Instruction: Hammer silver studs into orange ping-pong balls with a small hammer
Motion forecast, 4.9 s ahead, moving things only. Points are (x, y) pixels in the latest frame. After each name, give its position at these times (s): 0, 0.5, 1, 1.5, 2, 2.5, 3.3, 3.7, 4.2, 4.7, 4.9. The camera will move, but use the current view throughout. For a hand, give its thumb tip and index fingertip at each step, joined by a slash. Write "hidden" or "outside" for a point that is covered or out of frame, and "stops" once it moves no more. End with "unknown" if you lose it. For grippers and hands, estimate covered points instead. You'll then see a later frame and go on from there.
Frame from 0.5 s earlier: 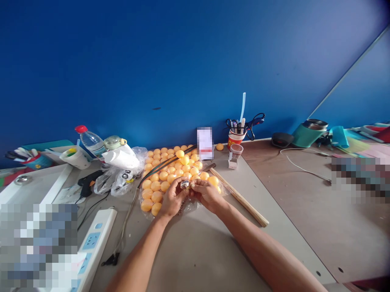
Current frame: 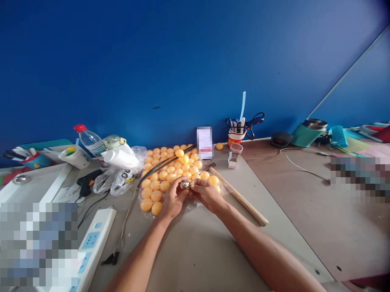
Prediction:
orange ping-pong ball with silver studs: (185, 185) (186, 185) (187, 185) (181, 182) (177, 183) (173, 184) (171, 185) (180, 184) stops
small wooden-handled hammer: (235, 193) (235, 193) (235, 193) (235, 193) (235, 193) (235, 193) (217, 174) (217, 174) (212, 170) (198, 180) (195, 185)
right hand: (189, 185)/(192, 187) (188, 186)/(192, 187) (188, 186)/(193, 186) (190, 184)/(194, 185) (188, 187)/(191, 187) (194, 188)/(191, 188) (218, 176)/(220, 177) (219, 177)/(219, 179) (213, 173)/(212, 178) (202, 184)/(206, 193) (200, 186)/(203, 195)

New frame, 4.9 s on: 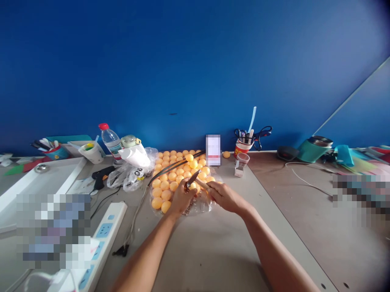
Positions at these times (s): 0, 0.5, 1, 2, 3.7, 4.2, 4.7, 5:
orange ping-pong ball with silver studs: (190, 187) (191, 186) (190, 186) (190, 188) (187, 187) (186, 185) (182, 185) (180, 185)
small wooden-handled hammer: (205, 187) (204, 185) (202, 185) (201, 186) (199, 187) (206, 181) (217, 173) (220, 173)
left hand: (197, 189)/(194, 180) (197, 188)/(193, 181) (196, 188)/(193, 182) (196, 188)/(193, 183) (193, 186)/(190, 179) (192, 184)/(191, 179) (181, 177)/(184, 180) (178, 176)/(182, 179)
right hand: (209, 189)/(213, 197) (210, 187)/(213, 195) (209, 188)/(213, 195) (208, 189)/(211, 196) (206, 190)/(208, 197) (209, 184)/(210, 191) (219, 176)/(217, 177) (223, 177)/(222, 177)

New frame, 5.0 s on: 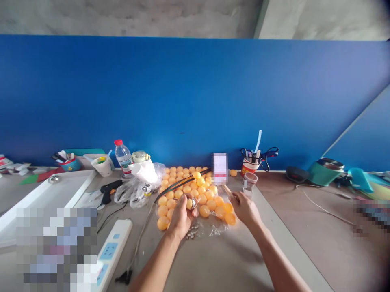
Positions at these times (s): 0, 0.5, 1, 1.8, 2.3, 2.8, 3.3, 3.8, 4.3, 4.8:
orange ping-pong ball with silver studs: (190, 204) (195, 202) (197, 206) (193, 205) (191, 203) (195, 206) (197, 207) (198, 206) (200, 205) (203, 206)
small wooden-handled hammer: (229, 193) (231, 196) (231, 198) (248, 222) stops
left hand: (187, 194)/(191, 197) (201, 208)/(196, 195) (205, 210)/(200, 200) (202, 208)/(197, 203) (200, 206)/(195, 201) (203, 211)/(198, 205) (205, 209)/(200, 202) (204, 208)/(203, 200) (199, 204)/(203, 194) (203, 207)/(205, 200)
right hand: (232, 197)/(231, 197) (234, 201)/(234, 201) (234, 204)/(233, 206) (210, 219)/(208, 223) (202, 227)/(198, 229) (201, 227)/(198, 229) (204, 226)/(201, 229) (209, 210)/(210, 212) (213, 206)/(212, 206) (213, 206)/(213, 208)

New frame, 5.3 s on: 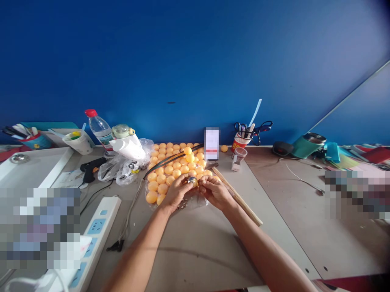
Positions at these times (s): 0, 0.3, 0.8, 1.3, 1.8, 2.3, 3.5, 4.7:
orange ping-pong ball with silver studs: (191, 180) (192, 181) (193, 183) (194, 183) (193, 183) (194, 183) (194, 184) (196, 186)
left hand: (193, 184)/(194, 176) (194, 184)/(194, 176) (194, 184)/(195, 177) (195, 185)/(197, 177) (196, 185)/(198, 178) (195, 185)/(198, 178) (196, 186)/(198, 178) (199, 190)/(201, 178)
right hand: (203, 181)/(203, 182) (203, 180)/(204, 183) (203, 183)/(203, 181) (201, 183)/(202, 184) (200, 184)/(201, 185) (200, 185)/(201, 186) (199, 185)/(201, 187) (200, 189)/(202, 190)

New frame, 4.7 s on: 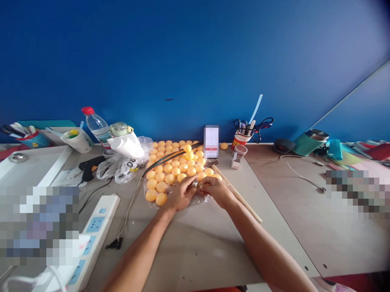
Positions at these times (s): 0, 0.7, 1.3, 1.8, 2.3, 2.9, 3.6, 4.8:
orange ping-pong ball with silver studs: (195, 184) (195, 185) (195, 184) (194, 181) (196, 184) (195, 182) (191, 181) (184, 178)
small wooden-handled hammer: (235, 191) (235, 191) (235, 191) (235, 191) (235, 191) (235, 191) (235, 191) (217, 170)
left hand: (198, 187)/(200, 176) (198, 187)/(200, 176) (197, 186)/(199, 175) (197, 184)/(198, 174) (197, 187)/(200, 176) (198, 186)/(200, 175) (192, 179)/(195, 175) (182, 173)/(184, 172)
right hand: (199, 187)/(201, 188) (197, 186)/(201, 187) (197, 186)/(202, 186) (197, 183)/(199, 185) (196, 185)/(201, 188) (196, 184)/(202, 185) (203, 181)/(203, 182) (221, 172)/(220, 173)

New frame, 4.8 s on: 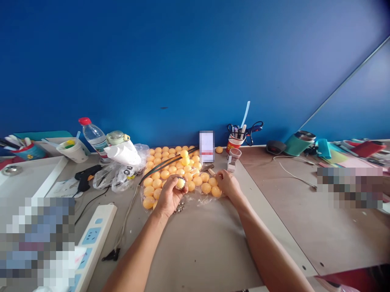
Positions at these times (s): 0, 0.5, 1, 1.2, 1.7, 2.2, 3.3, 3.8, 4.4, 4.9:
orange ping-pong ball with silver studs: (180, 183) (177, 185) (178, 187) (180, 188) (181, 189) (183, 192) (182, 184) (181, 181) (186, 182) (187, 184)
small wooden-handled hammer: (213, 174) (213, 175) (213, 175) (213, 175) (214, 176) (213, 175) (213, 167) (195, 183) (201, 184) (202, 185)
left hand: (179, 178)/(181, 178) (177, 178)/(180, 179) (178, 177)/(182, 182) (180, 176)/(185, 184) (182, 177)/(186, 186) (185, 180)/(188, 190) unknown
right hand: (217, 176)/(217, 177) (218, 179)/(216, 177) (217, 179)/(216, 177) (216, 179)/(216, 177) (216, 178)/(216, 177) (215, 178)/(215, 177) (217, 170)/(214, 176) (202, 189)/(199, 194) (207, 189)/(205, 196) (207, 189)/(207, 197)

